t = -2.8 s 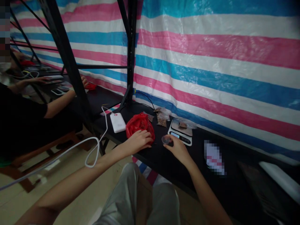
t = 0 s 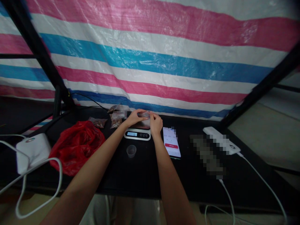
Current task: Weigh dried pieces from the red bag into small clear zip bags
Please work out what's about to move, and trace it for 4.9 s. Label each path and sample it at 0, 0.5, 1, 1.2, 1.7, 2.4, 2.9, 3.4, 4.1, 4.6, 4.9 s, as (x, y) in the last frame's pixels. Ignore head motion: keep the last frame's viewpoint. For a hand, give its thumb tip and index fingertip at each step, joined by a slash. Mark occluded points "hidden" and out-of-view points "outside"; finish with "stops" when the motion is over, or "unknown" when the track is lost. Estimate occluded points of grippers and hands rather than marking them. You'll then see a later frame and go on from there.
red plastic bag: (76, 147) (76, 147) (70, 152) (72, 159) (77, 153) (73, 150) (80, 148) (79, 149) (79, 152) (79, 154) (75, 153)
small clear plastic cup: (131, 151) (131, 151) (131, 151) (130, 149) (113, 138) (91, 148) (94, 147) (96, 148) stops
left hand: (148, 118)/(147, 113) (139, 118)/(139, 106) (75, 141)/(79, 126) (82, 146)/(84, 138) (77, 139)/(77, 132) (70, 137)/(77, 125) (77, 133)/(78, 129) (82, 134)/(84, 127) (87, 140)/(91, 132) (85, 140)/(89, 137) (83, 137)/(87, 136)
right hand: (151, 112)/(148, 113) (150, 111)/(146, 111) (132, 158)/(136, 130) (129, 154)/(129, 141) (110, 143)/(112, 129) (87, 155)/(91, 146) (88, 154)/(90, 147) (89, 154)/(92, 146) (90, 152)/(95, 147) stops

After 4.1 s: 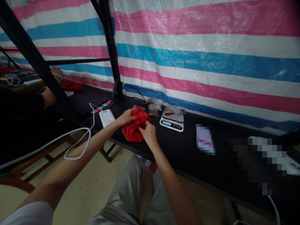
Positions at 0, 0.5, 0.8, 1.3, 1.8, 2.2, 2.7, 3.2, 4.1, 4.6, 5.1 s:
right hand: (139, 127)/(141, 124) (139, 127)/(141, 124) (139, 127)/(141, 123) (139, 128)/(141, 124) (138, 127)/(141, 123) (140, 128)/(142, 124) (141, 127)/(142, 121) (142, 124)/(145, 118) (135, 126)/(138, 120) (136, 127)/(138, 123) (136, 127)/(138, 123)

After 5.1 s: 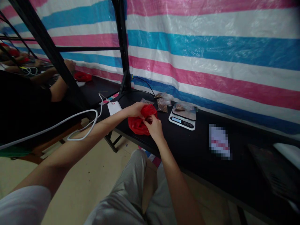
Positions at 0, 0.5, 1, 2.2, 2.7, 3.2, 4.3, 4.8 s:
red plastic bag: (142, 120) (143, 121) (144, 120) (146, 117) (146, 117) (146, 115) stops
small clear plastic cup: (148, 120) (149, 121) (150, 120) (149, 118) (145, 120) (146, 121) (139, 118) (139, 119)
left hand: (145, 119)/(150, 109) (149, 119)/(153, 110) (150, 118)/(153, 110) (142, 111)/(140, 111) (142, 111)/(141, 111) (145, 110)/(144, 110) (137, 110)/(135, 110) (133, 105)/(135, 104)
right hand: (144, 121)/(146, 117) (145, 121)/(147, 117) (146, 120)/(148, 117) (145, 119)/(148, 114) (140, 120)/(144, 115) (142, 121)/(145, 116) (136, 120)/(139, 114) (136, 121)/(138, 116)

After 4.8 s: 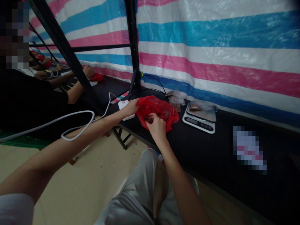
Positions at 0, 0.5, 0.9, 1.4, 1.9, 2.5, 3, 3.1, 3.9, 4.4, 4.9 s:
red plastic bag: (157, 113) (157, 112) (156, 112) (155, 128) (155, 129) (150, 127) (152, 126) (152, 127) (152, 125) stops
small clear plastic cup: (150, 119) (150, 120) (152, 120) (168, 128) (170, 130) (166, 126) (168, 127) (168, 127) (166, 126) stops
left hand: (143, 104)/(146, 103) (147, 104)/(147, 105) (141, 104)/(141, 105) (143, 125)/(157, 113) (161, 123)/(159, 120) (162, 118)/(162, 118) (159, 115)/(159, 113) (156, 114)/(155, 113) (162, 113)/(162, 111) (155, 109)/(154, 108) (157, 109)/(157, 107)
right hand: (147, 121)/(149, 116) (146, 121)/(149, 116) (148, 121)/(150, 115) (164, 130)/(166, 124) (168, 133)/(169, 126) (163, 128)/(166, 123) (165, 128)/(168, 123) (167, 129)/(168, 123) (162, 127)/(165, 122) stops

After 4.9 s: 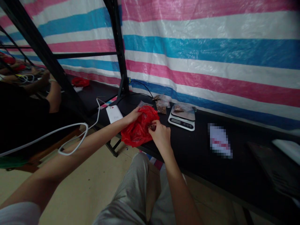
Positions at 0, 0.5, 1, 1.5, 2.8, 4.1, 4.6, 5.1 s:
red plastic bag: (140, 126) (142, 128) (141, 128) (142, 127) (134, 127) hidden (142, 119) (143, 121)
small clear plastic cup: (153, 127) (153, 127) (152, 127) (153, 126) (152, 129) (150, 123) (152, 124) (187, 116)
left hand: (144, 113)/(145, 110) (151, 118)/(150, 115) (151, 122)/(148, 120) (152, 121)/(147, 121) (126, 140)/(138, 123) unknown
right hand: (151, 129)/(153, 124) (151, 128)/(154, 124) (150, 128)/(154, 124) (150, 128)/(154, 123) (150, 129)/(153, 127) (148, 126)/(150, 123) (149, 127)/(151, 124) (183, 119)/(185, 113)

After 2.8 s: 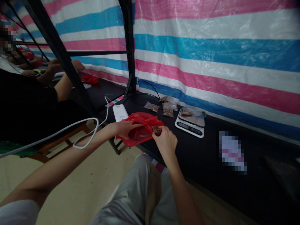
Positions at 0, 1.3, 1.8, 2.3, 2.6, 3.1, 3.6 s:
red plastic bag: (140, 128) hidden (148, 121) (150, 123) (146, 122) stops
small clear plastic cup: (157, 131) (156, 125) (158, 127) (197, 122) (222, 127) (217, 116) (214, 106)
right hand: (155, 132)/(159, 129) (154, 129)/(157, 125) (155, 130)/(158, 126) (193, 125)/(196, 118) (216, 129)/(219, 123) (215, 120)/(214, 113) (215, 109)/(211, 103)

